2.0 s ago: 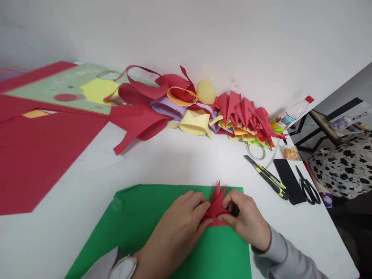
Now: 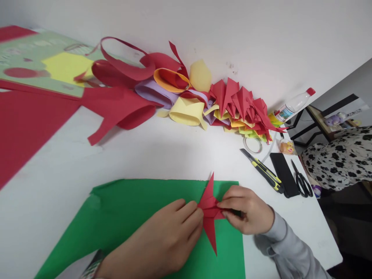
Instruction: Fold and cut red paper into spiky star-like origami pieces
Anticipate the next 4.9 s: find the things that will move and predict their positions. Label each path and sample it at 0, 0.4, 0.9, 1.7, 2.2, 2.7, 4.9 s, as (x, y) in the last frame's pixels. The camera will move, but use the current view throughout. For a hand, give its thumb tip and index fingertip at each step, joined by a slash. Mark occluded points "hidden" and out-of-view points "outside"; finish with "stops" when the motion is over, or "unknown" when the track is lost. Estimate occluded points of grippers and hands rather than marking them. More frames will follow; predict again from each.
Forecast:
left hand: (200, 227)/(195, 235) (201, 229)/(208, 231) (200, 240)/(212, 236) (203, 230)/(202, 234) (207, 222)/(203, 227) (180, 200)/(184, 203) (181, 206)/(179, 214)
right hand: (224, 211)/(214, 212) (222, 208)/(227, 222) (225, 207)/(223, 214) (216, 222)/(206, 212) (213, 216)/(212, 219) (212, 213)/(213, 220) (214, 217)/(217, 227)

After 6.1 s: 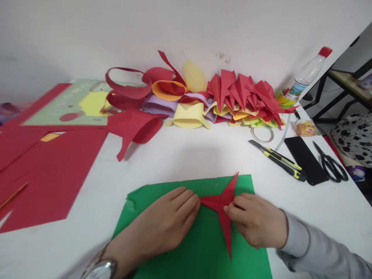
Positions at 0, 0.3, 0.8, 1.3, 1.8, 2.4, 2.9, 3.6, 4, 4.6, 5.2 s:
left hand: (198, 212)/(203, 213) (188, 201)/(194, 202) (192, 204)/(195, 206) (195, 205)/(202, 205) (195, 203)/(200, 199) (196, 203)/(210, 202) (205, 212)/(210, 212) (201, 211)/(207, 211) (200, 218)/(204, 218) (200, 212)/(204, 213) (186, 215)/(196, 211)
right hand: (233, 216)/(228, 220) (232, 215)/(228, 220) (232, 213)/(227, 218) (231, 213)/(228, 218) (232, 205)/(227, 210) (233, 201)/(241, 204) (231, 207)/(231, 213) (224, 222)/(228, 226) (223, 228)/(223, 228) (224, 227)/(226, 229) (223, 225)/(227, 231)

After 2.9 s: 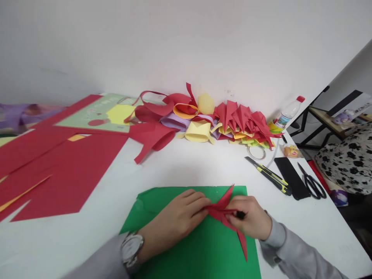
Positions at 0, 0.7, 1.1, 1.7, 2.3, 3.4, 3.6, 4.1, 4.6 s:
left hand: (208, 211)/(210, 215) (203, 213)/(207, 216) (201, 221)/(203, 223) (201, 215)/(203, 219) (191, 214)/(197, 214) (193, 214)/(189, 221) (192, 213)/(188, 221) (194, 213)/(186, 223) (183, 210)/(191, 206)
right hand: (228, 213)/(228, 219) (222, 225)/(224, 232) (221, 231)/(219, 234) (221, 231)/(222, 235) (221, 229)/(223, 237) (218, 230)/(222, 237) stops

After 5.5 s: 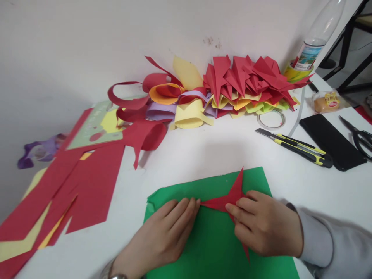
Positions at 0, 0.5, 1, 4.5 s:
small red pointed origami piece: (227, 202) (227, 203) (227, 202) (243, 218)
large red spiky paper airplane: (273, 75) (273, 75) (273, 75) (245, 179)
left hand: (186, 219)/(203, 207) (195, 218)/(204, 210) (193, 216)/(197, 214) (223, 202)/(224, 188)
right hand: (235, 223)/(243, 228) (234, 222)/(243, 228) (234, 222)/(243, 229) (261, 177)/(267, 168)

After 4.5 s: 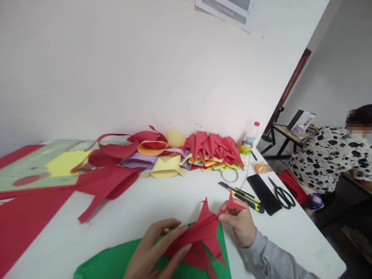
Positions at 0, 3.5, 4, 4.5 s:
large red spiky paper airplane: (205, 228) (214, 230) (214, 229) (198, 225)
right hand: (216, 218)/(221, 213) (206, 238)/(213, 238) (208, 234)/(223, 236) (219, 222)/(221, 218)

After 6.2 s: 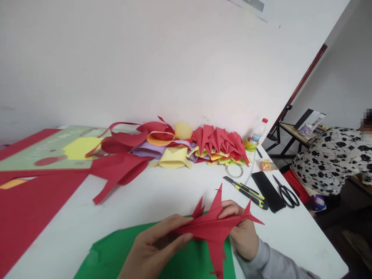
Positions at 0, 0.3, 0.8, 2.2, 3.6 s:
large red spiky paper airplane: (214, 227) (213, 225) (213, 226) (215, 220) (215, 220)
left hand: (192, 233)/(192, 223) (191, 231)/(193, 222) (191, 229)/(194, 219) (189, 219)/(187, 216) (189, 218)/(187, 220)
right hand: (217, 223)/(219, 221) (217, 221)/(219, 220) (219, 221)/(218, 220) (221, 216)/(222, 215) (222, 219)/(221, 212)

